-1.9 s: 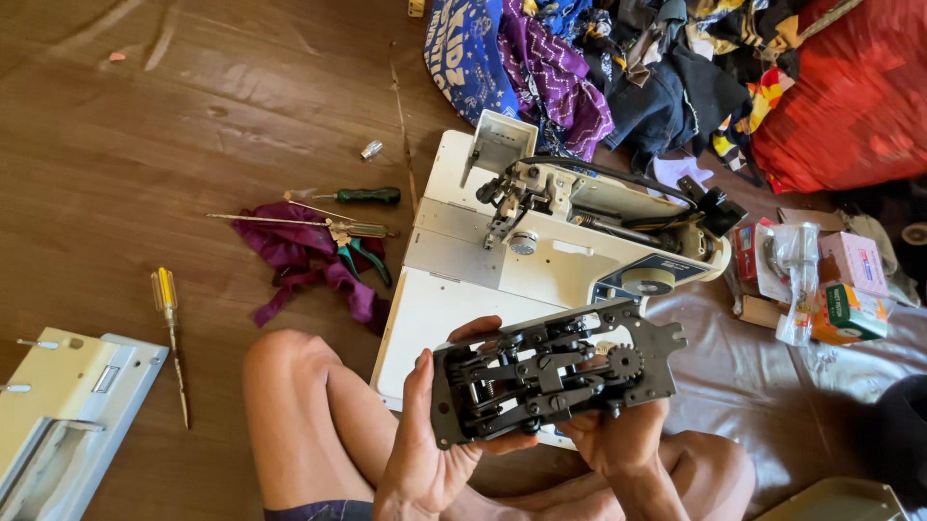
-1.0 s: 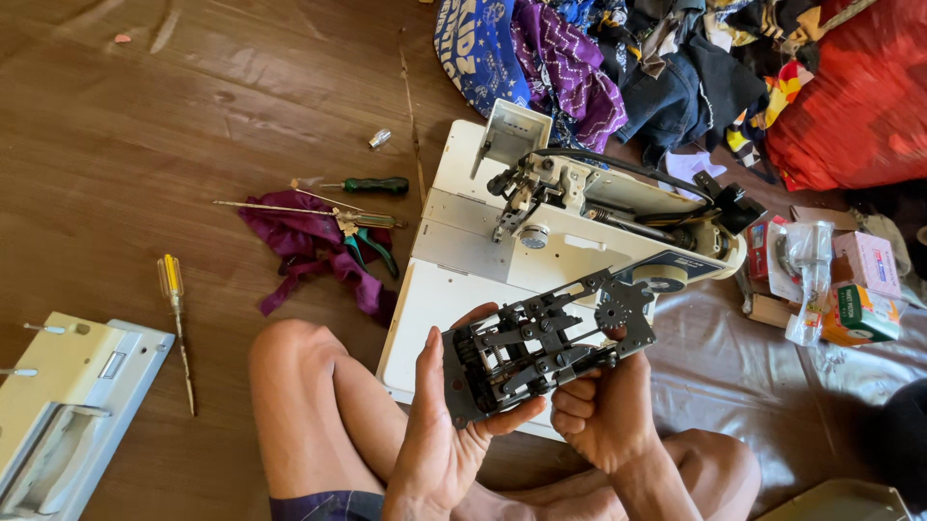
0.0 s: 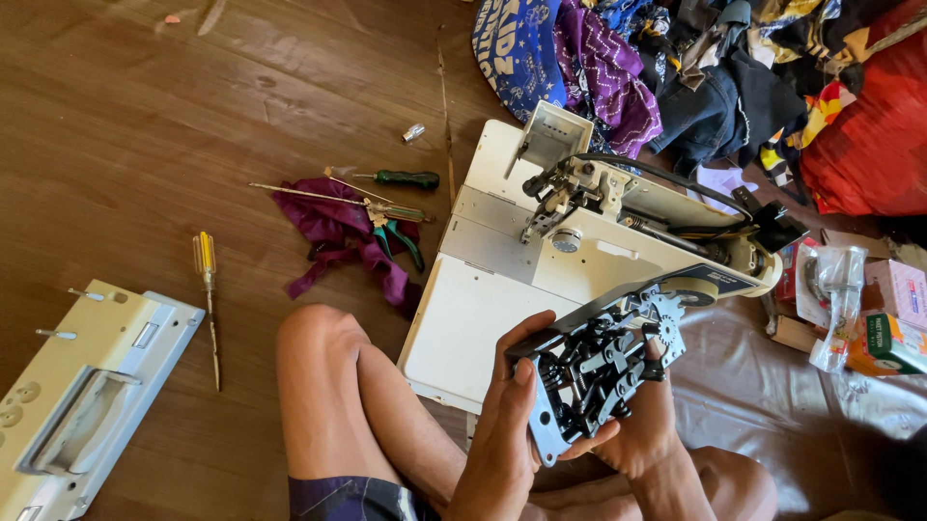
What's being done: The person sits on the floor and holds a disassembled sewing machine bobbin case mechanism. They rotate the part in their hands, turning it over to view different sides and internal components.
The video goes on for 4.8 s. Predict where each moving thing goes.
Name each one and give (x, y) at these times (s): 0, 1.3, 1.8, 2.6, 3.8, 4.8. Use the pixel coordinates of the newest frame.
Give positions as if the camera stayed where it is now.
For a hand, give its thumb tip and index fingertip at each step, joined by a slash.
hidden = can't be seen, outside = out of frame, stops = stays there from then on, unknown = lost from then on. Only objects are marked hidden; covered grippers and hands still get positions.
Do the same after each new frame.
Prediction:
black metal sewing machine mechanism: (597, 368) (589, 348) (586, 343) (572, 375) (583, 428) (564, 378)
left hand: (526, 361)/(556, 317) (490, 327)/(533, 301) (518, 341)/(538, 308) (488, 400)/(530, 306) (558, 451)/(535, 331) (539, 451)/(534, 330)
right hand: (629, 330)/(626, 383) (636, 329)/(631, 383) (643, 330)/(643, 387) (617, 376)/(616, 409) (647, 390)/(614, 395) (616, 384)/(605, 427)

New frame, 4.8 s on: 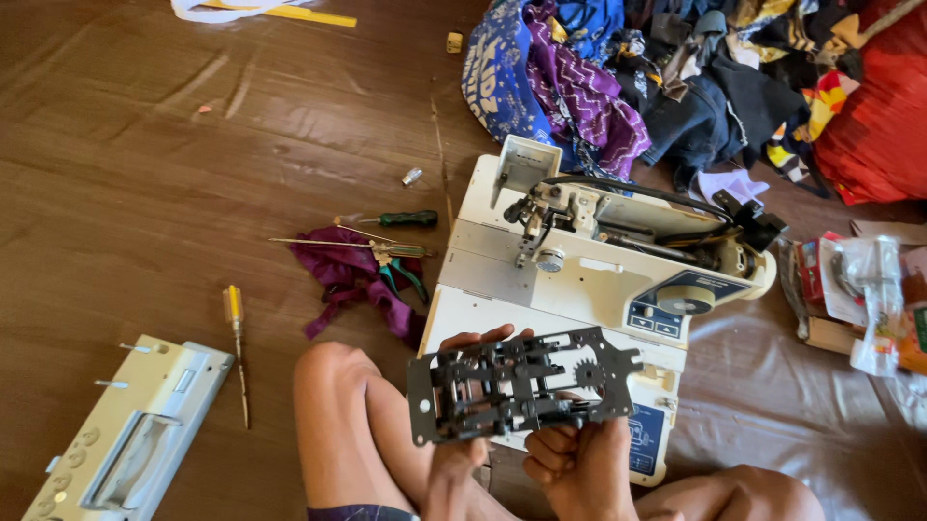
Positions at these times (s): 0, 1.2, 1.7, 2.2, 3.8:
left hand: (471, 447)/(477, 340) (496, 419)/(467, 339) (485, 420)/(460, 344) (487, 415)/(464, 348) outside/(528, 495)
right hand: (589, 390)/(579, 434) (592, 379)/(589, 427) (590, 379)/(581, 425) (599, 383)/(584, 444) (555, 379)/(562, 429)

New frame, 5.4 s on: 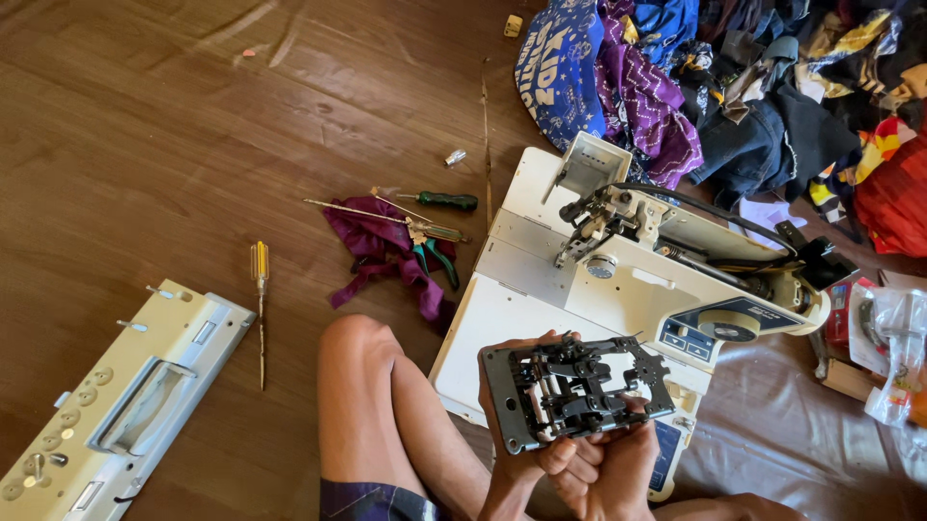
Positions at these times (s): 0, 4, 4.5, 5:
black metal sewing machine mechanism: (574, 391) hidden (548, 381) (561, 379)

